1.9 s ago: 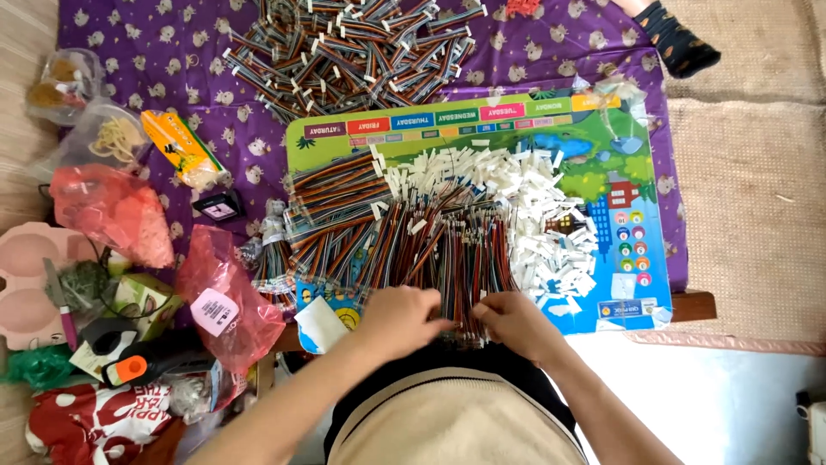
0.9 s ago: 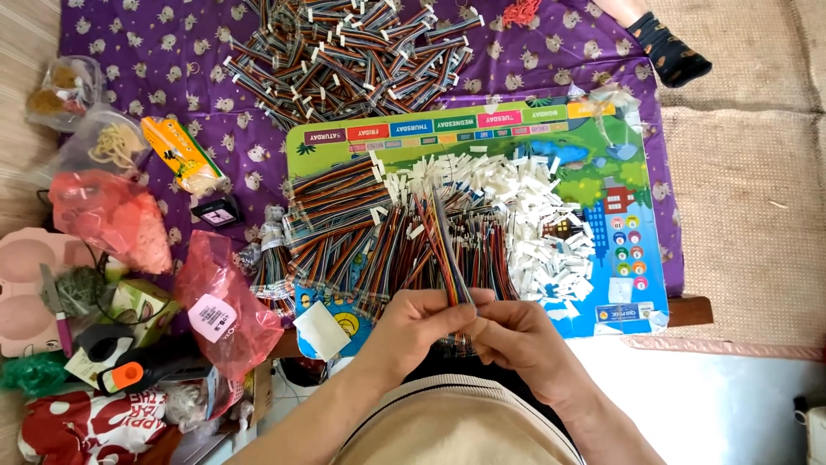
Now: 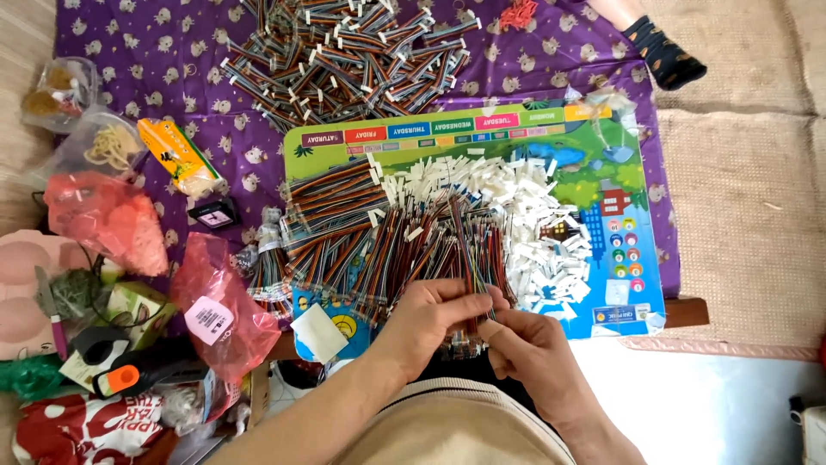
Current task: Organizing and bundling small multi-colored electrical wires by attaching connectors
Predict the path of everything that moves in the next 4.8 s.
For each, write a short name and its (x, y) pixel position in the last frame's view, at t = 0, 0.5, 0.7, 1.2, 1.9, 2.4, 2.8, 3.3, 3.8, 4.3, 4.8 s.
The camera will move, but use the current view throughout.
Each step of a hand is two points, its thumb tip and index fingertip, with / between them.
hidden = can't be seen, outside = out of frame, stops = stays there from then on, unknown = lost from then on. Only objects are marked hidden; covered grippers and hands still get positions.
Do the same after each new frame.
multi-colored ribbon wire: (467, 258) (634, 220) (495, 251) (479, 252) (457, 330) (463, 323) (460, 323) (449, 321) (419, 331) (415, 355) (408, 343)
small white connector: hidden hidden hidden hidden hidden hidden hidden hidden (474, 302) (483, 318) (493, 326)
left hand: (491, 301)/(502, 297) (460, 274)/(479, 280) (519, 326)/(538, 308) (502, 300)/(516, 292) (502, 292)/(500, 306) (496, 294)/(503, 296) (495, 296)/(502, 298) (480, 288)/(489, 290) (471, 327)/(472, 342) (473, 354)/(471, 364) (472, 342)/(467, 354)
right hand: (482, 323)/(501, 359) (590, 295)/(567, 291) (511, 322)/(509, 352) (493, 322)/(502, 361) (530, 270)/(494, 267) (506, 262)/(494, 270) (492, 258)/(485, 282) (503, 256)/(487, 258) (491, 306)/(477, 293) (493, 329)/(479, 319) (505, 330)/(491, 319)

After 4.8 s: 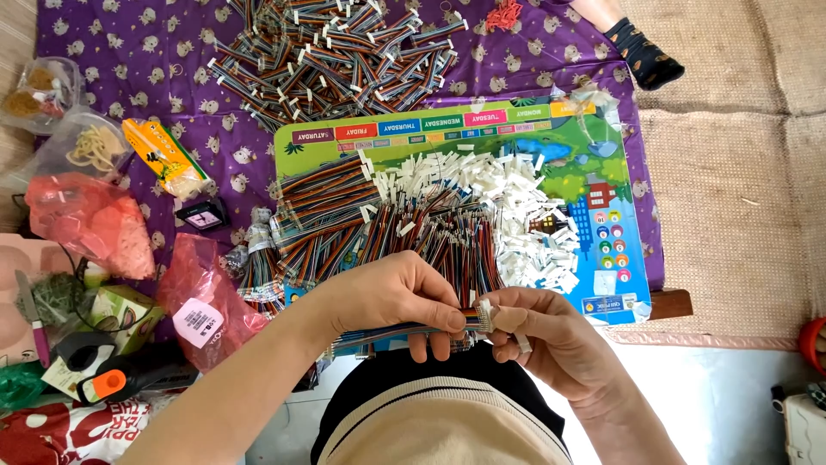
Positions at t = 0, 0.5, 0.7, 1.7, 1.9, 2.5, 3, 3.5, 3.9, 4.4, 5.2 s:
multi-colored ribbon wire: (403, 331) (401, 327) (403, 328) (401, 326) (401, 323) (401, 328) (401, 336) (414, 324) (415, 346) (416, 332) (413, 318)
small white connector: (485, 314) (487, 312) (487, 313) (487, 314) (485, 313) (481, 311) (474, 315) (483, 310) (484, 312) (481, 305) (475, 295)
left hand: (466, 325)/(461, 338) (466, 321)/(460, 334) (467, 324)/(461, 334) (469, 324)/(460, 336) (466, 319)/(458, 330) (465, 326)/(447, 333) (464, 332)/(449, 340) (466, 312)/(458, 335) (456, 311)/(422, 322) (469, 307)/(447, 334) (466, 303)/(454, 321)
right hand: (497, 317)/(484, 307) (501, 314)/(489, 305) (501, 315)/(488, 305) (498, 312)/(483, 297) (497, 312)/(482, 297) (489, 314)/(479, 298) (476, 321)/(472, 316) (486, 315)/(482, 309) (491, 319)/(483, 308) (481, 311)/(479, 307) (475, 305)/(470, 296)

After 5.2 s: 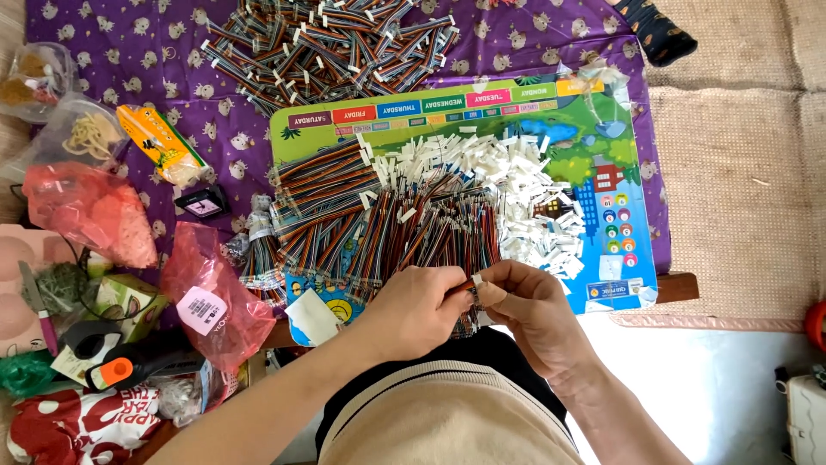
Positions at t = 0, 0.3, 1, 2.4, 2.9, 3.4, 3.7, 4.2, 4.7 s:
multi-colored ribbon wire: (413, 307) (413, 296) (330, 174) hidden hidden hidden hidden hidden hidden
multi-colored ribbon wire: hidden hidden hidden (491, 207) (526, 211) (481, 199) (469, 207) (452, 232) (441, 295)
small white connector: (478, 282) (480, 276) (386, 160) hidden hidden hidden hidden hidden hidden
left hand: (468, 291)/(455, 309) (462, 287)/(450, 303) (410, 240)/(401, 233) (447, 283)/(447, 280) (450, 282)/(444, 256) (500, 243)/(515, 254) (485, 217)/(497, 219) (443, 173)/(460, 177) (490, 252)/(491, 263)
right hand: (477, 292)/(472, 284) (481, 286)/(475, 282) (459, 305)/(463, 319) (556, 215)/(546, 189) (573, 210)/(572, 217) (493, 250)/(486, 266) (476, 269)/(475, 285) (469, 288)/(483, 308) (512, 220)/(489, 256)

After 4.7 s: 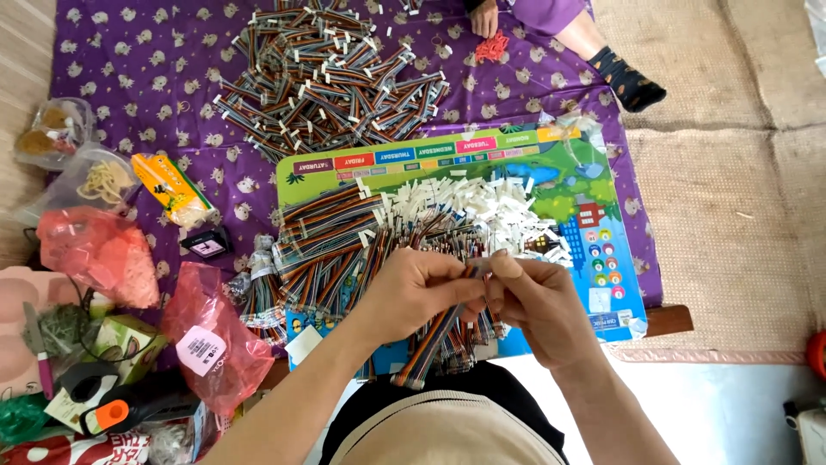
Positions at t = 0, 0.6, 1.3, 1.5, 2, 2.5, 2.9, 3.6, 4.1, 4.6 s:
multi-colored ribbon wire: (439, 328) (434, 339) (432, 343) (431, 331) (416, 338) (413, 328) (419, 310) (428, 336) (411, 333) (402, 330)
left hand: (482, 287)/(484, 297) (475, 299)/(472, 312) (481, 303)/(480, 313) (474, 293)/(478, 305) (461, 316)/(468, 325) (449, 295)/(458, 304) (453, 268)/(464, 275) (494, 329)/(494, 337) (477, 333)/(475, 341) (469, 328)/(461, 342)
right hand: (502, 257)/(483, 291) (477, 264)/(467, 280) (476, 277)/(466, 286) (480, 274)/(461, 278) (477, 313)/(472, 260) (524, 270)/(516, 255) (569, 261)/(567, 244) (492, 320)/(478, 305) (504, 320)/(485, 305) (494, 323)/(478, 306)

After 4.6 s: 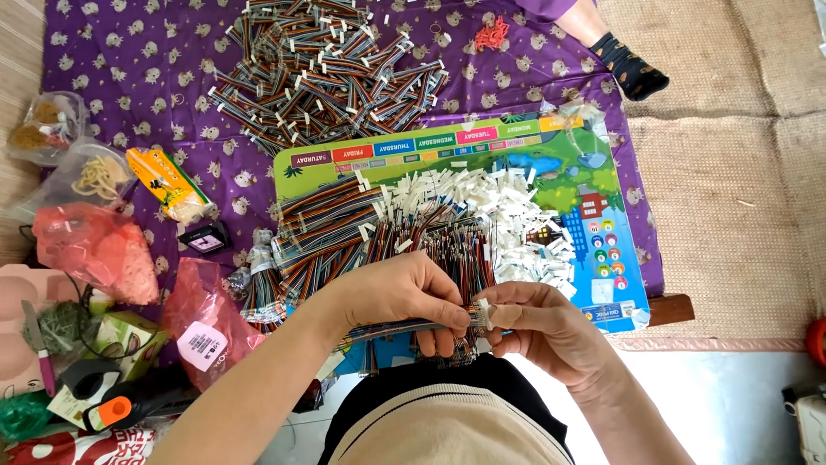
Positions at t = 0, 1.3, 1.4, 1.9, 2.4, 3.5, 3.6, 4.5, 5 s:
multi-colored ribbon wire: (403, 325) (405, 324) (404, 324) (403, 334) (401, 329) (417, 297) (411, 301) (331, 197) hidden
small white connector: (484, 313) (478, 312) (477, 312) (469, 322) (470, 312) (485, 295) (480, 295) (379, 187) hidden
handful of white connectors: hidden hidden hidden hidden hidden hidden hidden (516, 181) (521, 206)
left hand: (471, 323)/(462, 337) (472, 326)/(458, 335) (469, 328)/(454, 336) (465, 334)/(451, 344) (459, 320)/(448, 342) (469, 311)/(462, 303) (469, 311)/(463, 309) (379, 254)/(373, 255) (389, 267)/(379, 279)
right hand: (496, 317)/(479, 301) (488, 315)/(475, 301) (487, 318)/(475, 302) (470, 327)/(470, 322) (469, 317)/(472, 321) (491, 302)/(484, 301) (486, 304)/(478, 303) (499, 183)/(504, 181) (522, 152)/(517, 173)

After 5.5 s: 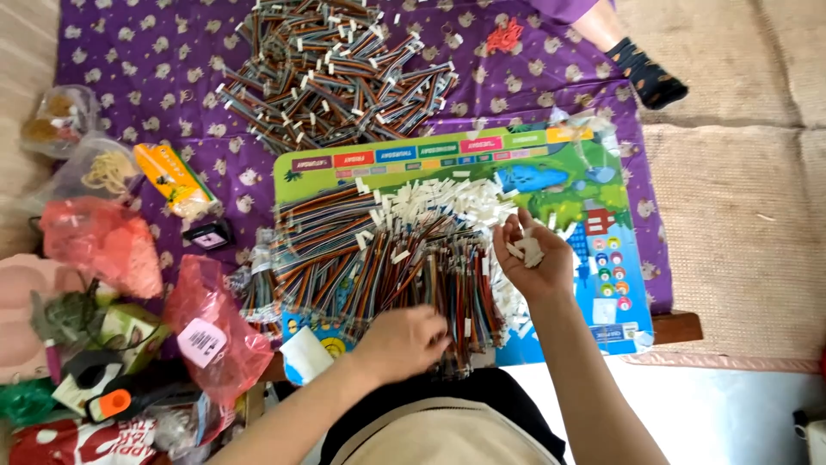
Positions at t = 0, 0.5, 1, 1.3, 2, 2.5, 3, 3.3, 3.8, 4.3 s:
multi-colored ribbon wire: (436, 304) (434, 279) (422, 270) (431, 288) (428, 340) (426, 339) (425, 349) (419, 347) (413, 330) (398, 348)
handful of white connectors: (527, 251) (476, 341) (483, 330) (487, 323) (497, 307) (497, 309) (496, 311) (490, 315) (483, 305) (486, 306)
left hand: (449, 340)/(437, 342) (437, 308)/(429, 297) (454, 316)/(460, 318) (441, 277)/(456, 281) (454, 305)/(459, 306) (454, 309)/(459, 317) (458, 313)/(461, 316) (452, 307)/(454, 313) (441, 293)/(450, 299) (445, 321)/(455, 324)
right hand: (533, 227)/(522, 210) (447, 308)/(455, 325) (440, 330)/(449, 363) (449, 346)/(452, 366) (471, 271)/(448, 274) (469, 273)/(455, 282) (472, 272)/(460, 291) (474, 270)/(455, 294) (470, 267)/(449, 274) (477, 295)/(454, 271)

